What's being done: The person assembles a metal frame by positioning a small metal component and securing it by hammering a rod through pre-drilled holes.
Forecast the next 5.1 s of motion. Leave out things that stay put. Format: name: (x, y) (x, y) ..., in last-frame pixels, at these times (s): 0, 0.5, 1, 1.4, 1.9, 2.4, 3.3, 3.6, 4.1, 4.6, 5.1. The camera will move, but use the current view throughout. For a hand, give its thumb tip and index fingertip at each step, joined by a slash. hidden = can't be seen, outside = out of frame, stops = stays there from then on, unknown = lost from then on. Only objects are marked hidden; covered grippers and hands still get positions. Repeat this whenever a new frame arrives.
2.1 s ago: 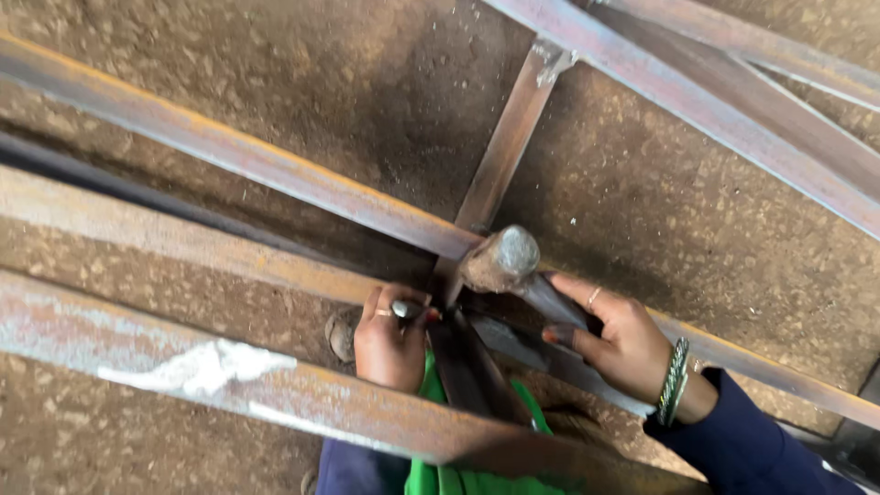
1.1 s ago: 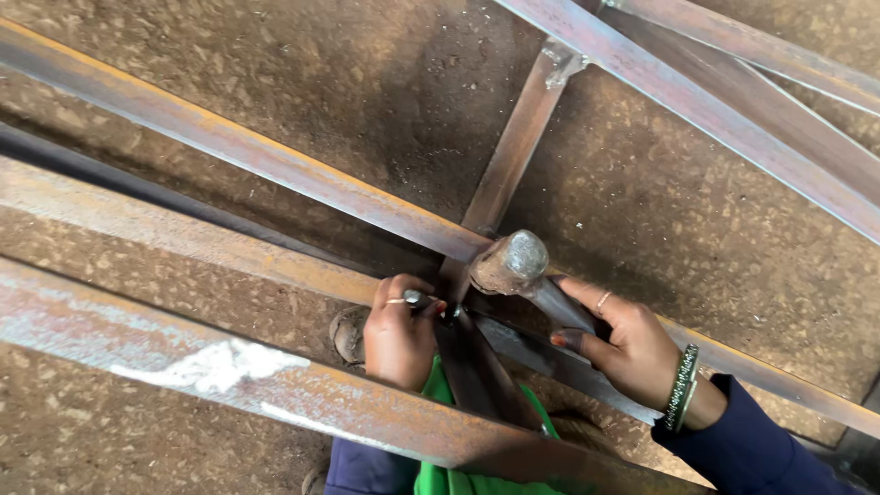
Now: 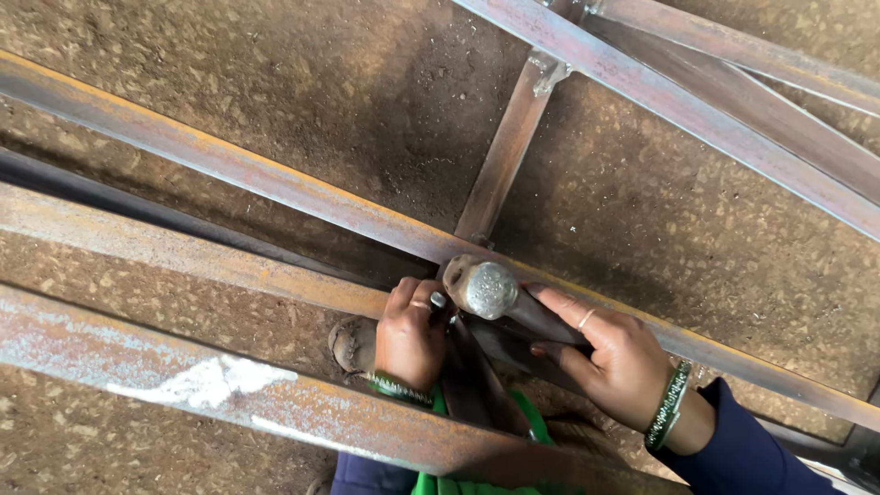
metal hammer: (503, 298) (508, 293) (508, 290) (497, 292) (513, 280) (516, 280) (522, 272) (515, 274) (522, 278) (509, 275) (510, 279)
small steel chisel rod: (440, 302) (436, 301) (443, 300) (441, 302) (397, 282) (391, 270) (395, 265) (401, 278) (393, 317) (422, 298) (389, 293)
left hand: (437, 308)/(441, 291) (431, 313)/(441, 295) (446, 310)/(442, 290) (438, 307)/(437, 291) (420, 288)/(414, 278) (402, 275)/(396, 253) (407, 277)/(409, 265) (418, 290)/(414, 282) (418, 320)/(417, 302) (423, 301)/(431, 287) (409, 292)/(402, 279)
right hand: (559, 350)/(540, 288) (555, 349)/(543, 288) (550, 347)/(542, 288) (555, 345)/(535, 279) (560, 337)/(549, 276) (552, 331)/(549, 271) (552, 321)/(548, 261) (553, 327)/(545, 266) (555, 322)/(550, 263) (546, 325)/(539, 266) (545, 330)/(536, 271)

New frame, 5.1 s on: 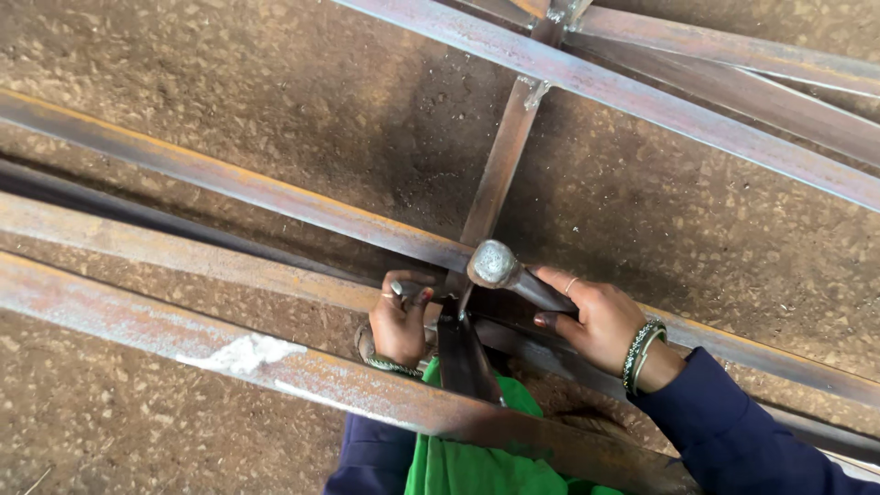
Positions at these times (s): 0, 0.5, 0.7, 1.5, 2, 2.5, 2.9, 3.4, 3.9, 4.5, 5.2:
metal hammer: (512, 275) (517, 274) (517, 279) (518, 283) (538, 267) (565, 236) (567, 231) (568, 231) (571, 232) (553, 247) (562, 238)
small steel chisel rod: (408, 290) (455, 291) (429, 286) (429, 313) (413, 288) (430, 292) (444, 295) (446, 300) (447, 302) (457, 292) (430, 300)
left hand: (426, 289)/(419, 278) (445, 299)/(454, 283) (448, 299)/(445, 289) (447, 321)/(441, 305) (432, 288)/(424, 280) (444, 290)/(443, 283) (462, 285)/(455, 280) (462, 292)/(456, 284) (466, 290)/(458, 281) (475, 291)/(463, 279) (450, 291)/(441, 281)
right hand: (544, 320)/(536, 267) (546, 320)/(544, 268) (558, 324)/(546, 271) (550, 327)/(548, 274) (572, 312)/(567, 261) (582, 286)/(584, 238) (586, 283)/(587, 235) (585, 284)/(587, 236) (587, 285)/(594, 234) (583, 302)/(581, 248) (594, 284)/(590, 232)

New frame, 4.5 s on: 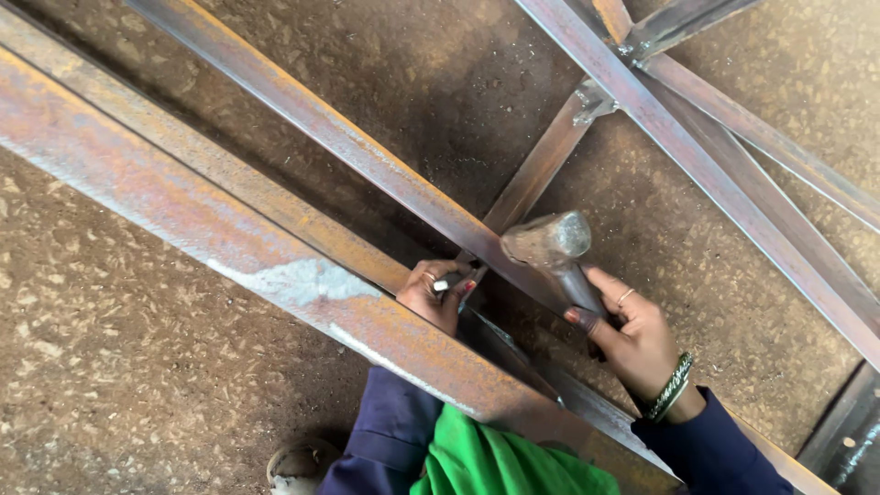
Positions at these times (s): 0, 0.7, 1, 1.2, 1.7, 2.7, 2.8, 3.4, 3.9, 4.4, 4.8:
metal hammer: (561, 261) (574, 254) (565, 257) (559, 261) (560, 261) (539, 276) (506, 278) (579, 230) (563, 239) (559, 244) (559, 245)
small steel chisel rod: (450, 282) (426, 282) (429, 274) (432, 270) (454, 264) hidden hidden (443, 261) (447, 262) (456, 261) (463, 259)
left hand: (468, 286)/(461, 270) (448, 278)/(444, 265) (452, 274)/(443, 261) (454, 271)/(444, 256) (460, 269)/(461, 250) (474, 270)/(467, 257) (471, 271)/(466, 255) (451, 264)/(451, 248) (457, 263)/(454, 250) (463, 265)/(460, 249) (467, 268)/(468, 249)
right hand: (578, 319)/(586, 269) (592, 305)/(601, 256) (581, 307)/(593, 259) (578, 310)/(585, 262) (581, 310)/(589, 261) (563, 331)/(571, 270) (555, 328)/(553, 272) (588, 288)/(599, 240) (577, 294)/(589, 246) (574, 298)/(588, 250) (573, 301)/(588, 250)

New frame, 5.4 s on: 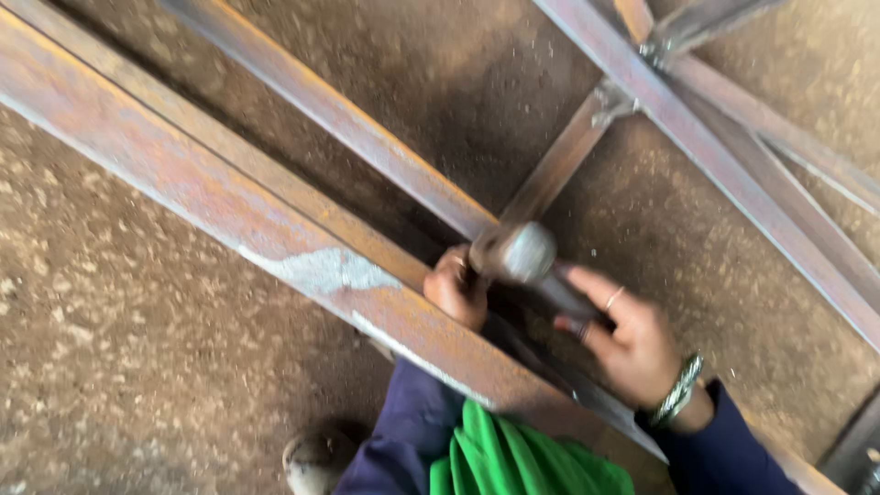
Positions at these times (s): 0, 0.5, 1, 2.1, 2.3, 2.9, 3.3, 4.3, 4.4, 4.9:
metal hammer: (533, 271) (592, 230) (574, 237) (521, 263) (565, 256) (558, 255) (567, 247) (551, 275) (540, 284) (598, 272)
small steel chisel rod: (468, 257) (461, 258) (469, 254) (478, 258) (480, 259) (467, 257) (464, 257) hidden hidden (449, 258)
left hand: (482, 270)/(478, 254) (466, 264)/(470, 247) (475, 261)/(472, 243) (485, 267)/(480, 254) (485, 267)/(480, 251) (476, 265)/(470, 247) (475, 260)/(471, 247) (483, 266)/(479, 253) (484, 269)/(481, 258) (466, 261)/(462, 247)
right hand: (573, 320)/(572, 266) (606, 288)/(615, 241) (592, 295)/(603, 246) (564, 315)/(561, 259) (585, 317)/(594, 256) (581, 314)/(587, 254) (590, 307)/(598, 252) (594, 327)/(593, 266) (585, 329)/(576, 267) (635, 331)/(634, 276)

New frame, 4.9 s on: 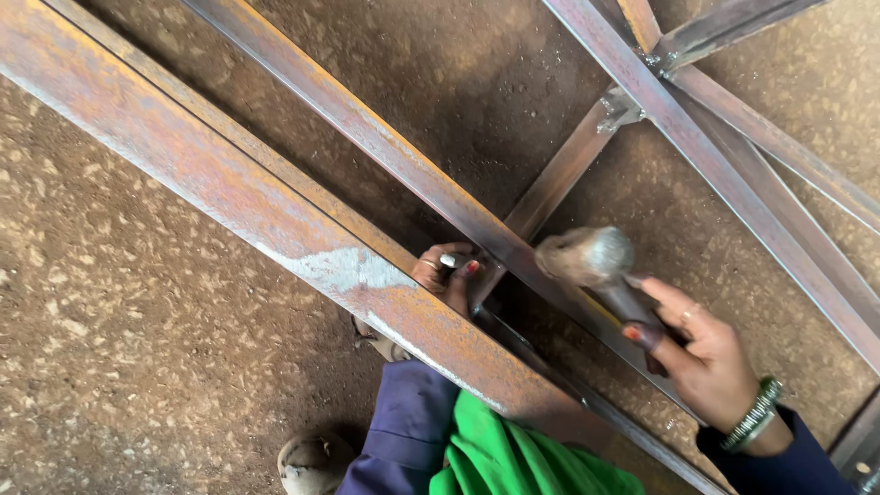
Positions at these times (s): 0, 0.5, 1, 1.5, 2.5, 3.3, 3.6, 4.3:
metal hammer: (602, 278) (578, 287) (578, 277) (582, 271) (578, 274) (577, 287) stops
small steel chisel rod: (455, 261) (433, 271) (445, 271) (445, 280) (445, 273) (463, 259) (422, 279) (425, 266)
left hand: (472, 264)/(468, 250) (456, 268)/(447, 255) (432, 276)/(421, 264) (424, 285)/(412, 272) (461, 279)/(445, 263) (474, 256)/(467, 248) (453, 264)/(439, 262) (455, 256)/(445, 254)
right hand: (639, 337)/(638, 283) (604, 337)/(610, 290) (602, 331)/(608, 287) (602, 325)/(608, 283) (598, 322)/(600, 279) (595, 330)/(599, 285) stops

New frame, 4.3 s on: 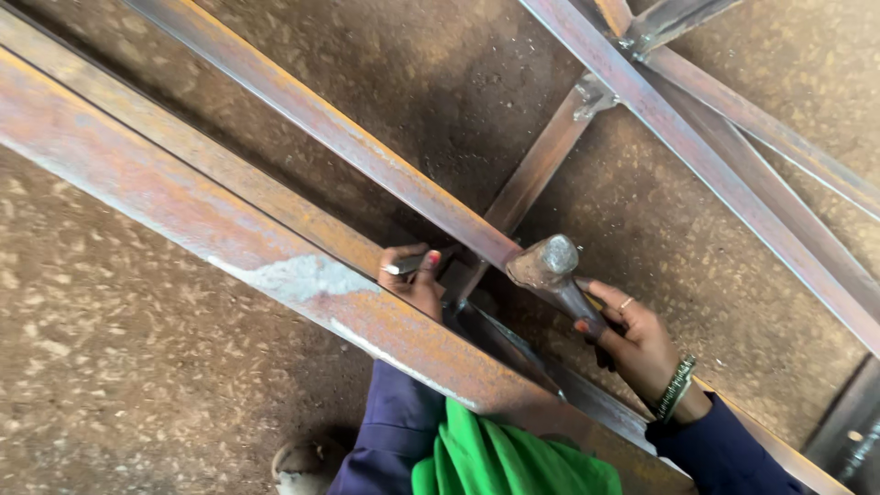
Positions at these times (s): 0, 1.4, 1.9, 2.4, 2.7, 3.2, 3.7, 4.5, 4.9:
small steel chisel rod: (408, 264) (419, 265) (425, 259) (423, 252) (410, 250) (409, 285) (441, 298) (431, 278) (436, 273)
left hand: (438, 253)/(428, 251) (447, 256)/(435, 253) (442, 261)/(432, 252) (439, 261)/(427, 255) (428, 260)/(420, 250) (432, 294)/(426, 283) (449, 303)/(447, 288) (440, 290)/(442, 277) (444, 280)/(447, 267)
right hand: (584, 325)/(584, 280) (569, 314)/(569, 278) (568, 318)/(571, 280) (557, 327)/(565, 288) stops

